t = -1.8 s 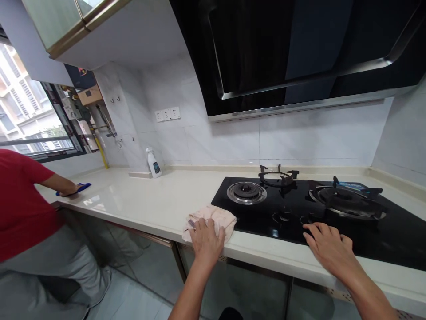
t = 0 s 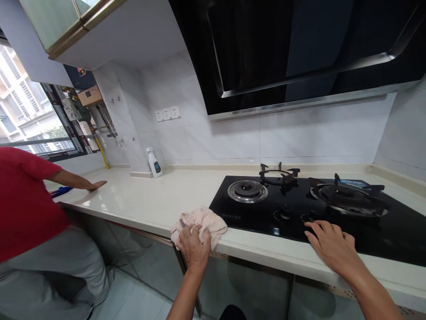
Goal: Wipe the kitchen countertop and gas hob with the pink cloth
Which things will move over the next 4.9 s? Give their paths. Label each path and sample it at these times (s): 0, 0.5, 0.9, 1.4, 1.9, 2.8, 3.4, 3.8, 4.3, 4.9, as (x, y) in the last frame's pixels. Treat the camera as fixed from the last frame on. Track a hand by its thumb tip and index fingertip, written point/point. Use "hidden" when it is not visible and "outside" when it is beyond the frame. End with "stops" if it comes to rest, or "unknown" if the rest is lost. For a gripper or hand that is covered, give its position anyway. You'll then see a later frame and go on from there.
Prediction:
pink cloth: (200, 228) (231, 235) (271, 246) (272, 246) (244, 239) (269, 245) (225, 236) (200, 230) (230, 236) (274, 246)
left hand: (203, 229)/(200, 227) (237, 243)/(234, 236) (278, 260)/(272, 248) (283, 265)/(275, 250) (245, 250)/(242, 240) (279, 260)/(271, 248) (226, 242)/(223, 234) (202, 230)/(201, 227) (234, 239)/(232, 235) (289, 264)/(277, 249)

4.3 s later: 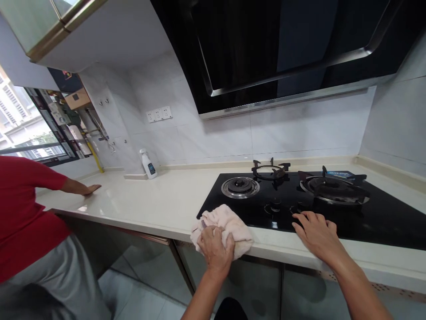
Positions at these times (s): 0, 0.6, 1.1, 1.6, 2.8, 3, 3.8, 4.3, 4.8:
pink cloth: (222, 231) (264, 238) (265, 238) (263, 239) (258, 235) (259, 232) (255, 214) (272, 224) (270, 220)
left hand: (226, 234)/(224, 230) (278, 254)/(266, 241) (281, 260)/(265, 239) (271, 241)/(262, 235) (259, 221)/(252, 226) (257, 213)/(251, 219) (260, 207)/(255, 212) (271, 200)/(266, 210) (256, 204)/(251, 212)
right hand: (296, 223)/(293, 217) (296, 223)/(293, 217) (297, 223)/(293, 217) (297, 222)/(294, 217) (298, 224)/(295, 218) (296, 224)/(294, 219) (296, 225)/(293, 219) (276, 218)/(276, 214) (281, 211)/(276, 200)

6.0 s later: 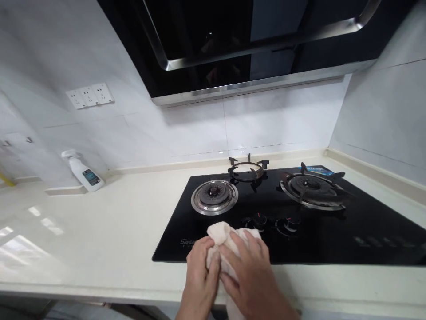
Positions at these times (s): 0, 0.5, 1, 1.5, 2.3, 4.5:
pink cloth: (232, 258) (265, 270) (355, 262) (223, 271) (206, 286) (324, 292)
left hand: (215, 255)/(215, 241) (208, 250)/(208, 246) (220, 256)/(221, 250) (183, 248)/(185, 240) (163, 241)/(169, 234) (173, 248)/(172, 236)
right hand: (225, 271)/(218, 247) (277, 268)/(266, 263) (351, 258)/(341, 242) (222, 275)/(216, 254) (208, 300)/(203, 279) (324, 306)/(325, 291)

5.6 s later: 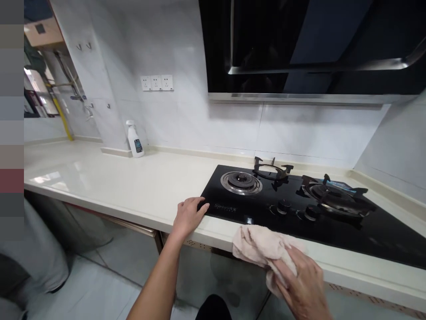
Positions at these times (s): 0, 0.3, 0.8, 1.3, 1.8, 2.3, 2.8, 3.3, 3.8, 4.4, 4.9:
pink cloth: (269, 253) (243, 244) (215, 248) (233, 233) (229, 243) (239, 243) (196, 235) (184, 233) (250, 256) (166, 232) (228, 242)
left hand: (207, 204)/(206, 200) (207, 203)/(206, 200) (203, 202)/(204, 201) (202, 201)/(203, 199) (238, 234)/(239, 216) (266, 243)/(256, 222) (198, 233)/(196, 214) (183, 229)/(179, 212) (247, 262)/(260, 249) (156, 227)/(163, 208) (256, 238)/(244, 215)
right hand: (278, 271)/(269, 260) (251, 261)/(242, 247) (231, 244)/(220, 228) (255, 224)/(249, 211) (249, 220)/(243, 214) (273, 225)/(265, 217) (268, 229)/(264, 221) (267, 228)/(262, 221) (268, 228)/(263, 221) (266, 230)/(262, 222) (267, 231)/(263, 222)

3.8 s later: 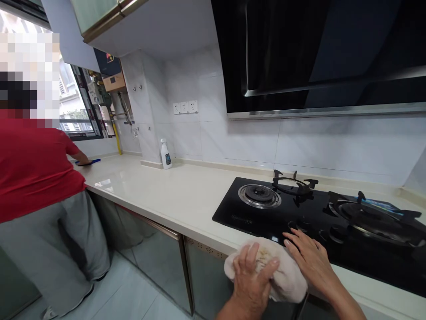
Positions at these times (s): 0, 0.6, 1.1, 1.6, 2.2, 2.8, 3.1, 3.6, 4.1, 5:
pink cloth: (266, 268) (190, 235) (245, 251) (213, 231) (187, 222) (270, 258) (243, 250) (188, 226) (264, 256) (278, 256)
left hand: (264, 275)/(276, 262) (182, 229)/(188, 213) (273, 251)/(261, 227) (221, 225)/(220, 208) (196, 218)/(188, 207) (276, 271)/(275, 250) (234, 259)/(238, 251) (185, 230)/(184, 216) (259, 267)/(264, 244) (271, 256)/(276, 233)
right hand: (287, 244)/(282, 237) (284, 245)/(282, 237) (286, 247)/(283, 237) (285, 247)/(282, 237) (282, 246)/(281, 235) (290, 246)/(281, 235) (284, 244)/(281, 234) (283, 244)/(280, 234) (287, 241)/(280, 234) (293, 237)/(290, 223)

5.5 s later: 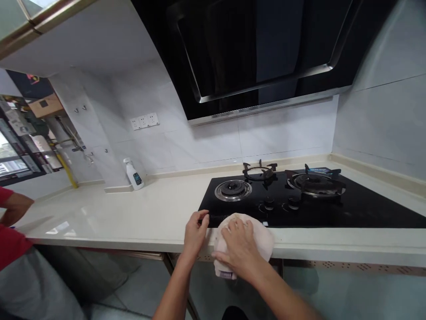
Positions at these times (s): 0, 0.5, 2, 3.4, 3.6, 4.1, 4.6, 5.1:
pink cloth: (242, 242) (242, 240) (312, 246) (376, 246) (355, 246) (282, 243) (332, 245) (337, 246)
right hand: (211, 252)/(221, 234) (218, 260)/(220, 233) (290, 255)/(292, 233) (365, 256)/(358, 234) (346, 259)/(336, 235) (270, 262)/(265, 235) (343, 263)/(325, 237) (328, 259)/(318, 236)

